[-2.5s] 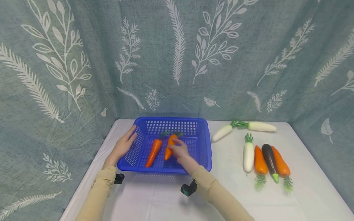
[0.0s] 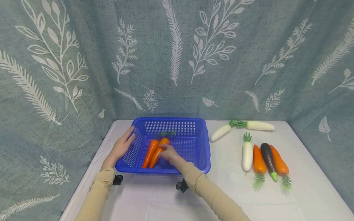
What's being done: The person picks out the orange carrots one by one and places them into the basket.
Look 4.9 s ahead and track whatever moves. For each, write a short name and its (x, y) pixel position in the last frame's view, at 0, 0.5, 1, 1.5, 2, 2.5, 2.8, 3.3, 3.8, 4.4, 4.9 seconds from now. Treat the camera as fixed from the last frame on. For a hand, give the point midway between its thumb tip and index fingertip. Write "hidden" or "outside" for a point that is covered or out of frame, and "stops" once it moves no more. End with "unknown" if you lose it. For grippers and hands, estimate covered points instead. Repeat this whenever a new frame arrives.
right hand: (153, 151) (152, 151) (152, 150) (153, 149) (155, 147) (154, 145) (155, 144) (157, 145) (161, 144) (172, 142) (183, 140)

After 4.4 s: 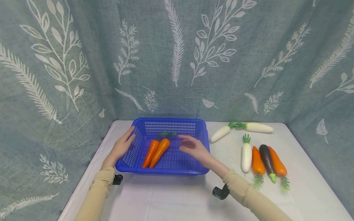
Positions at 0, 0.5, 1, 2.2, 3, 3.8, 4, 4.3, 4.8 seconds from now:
right hand: (172, 142) (183, 140) (197, 138) (240, 133) (268, 139) (263, 151) stops

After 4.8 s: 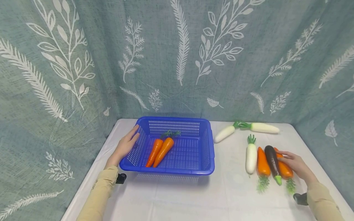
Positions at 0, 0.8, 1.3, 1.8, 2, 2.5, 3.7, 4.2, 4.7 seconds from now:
orange toy carrot: (284, 165) (284, 165) (284, 165) (286, 164) (287, 163) (289, 158) (279, 150) (271, 149) (263, 147)

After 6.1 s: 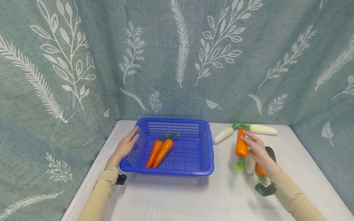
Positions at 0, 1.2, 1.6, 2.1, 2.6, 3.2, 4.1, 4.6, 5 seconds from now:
orange toy carrot: (241, 144) (221, 142) (213, 141) (204, 140) (193, 140) (188, 141) (178, 146) (177, 147) (177, 150)
right hand: (232, 132) (213, 131) (207, 129) (198, 129) (187, 129) (183, 131) (172, 135) (171, 138) (170, 141)

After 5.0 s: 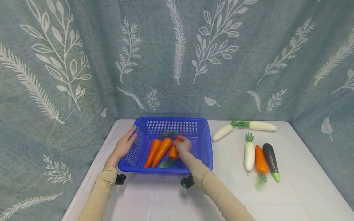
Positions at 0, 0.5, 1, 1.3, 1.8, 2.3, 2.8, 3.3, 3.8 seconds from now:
orange toy carrot: (175, 148) (171, 150) stops
right hand: (168, 139) (165, 145) (162, 147) (161, 147) (162, 147) (164, 146) (164, 145) (164, 143) (163, 141)

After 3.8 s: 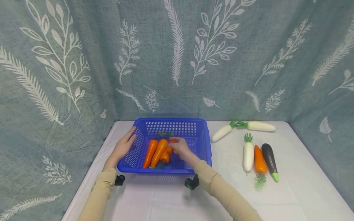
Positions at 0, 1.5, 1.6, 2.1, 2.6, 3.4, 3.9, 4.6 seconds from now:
right hand: (162, 141) (174, 141) (175, 141) (184, 139) (193, 136) (206, 136) (216, 135) (231, 132)

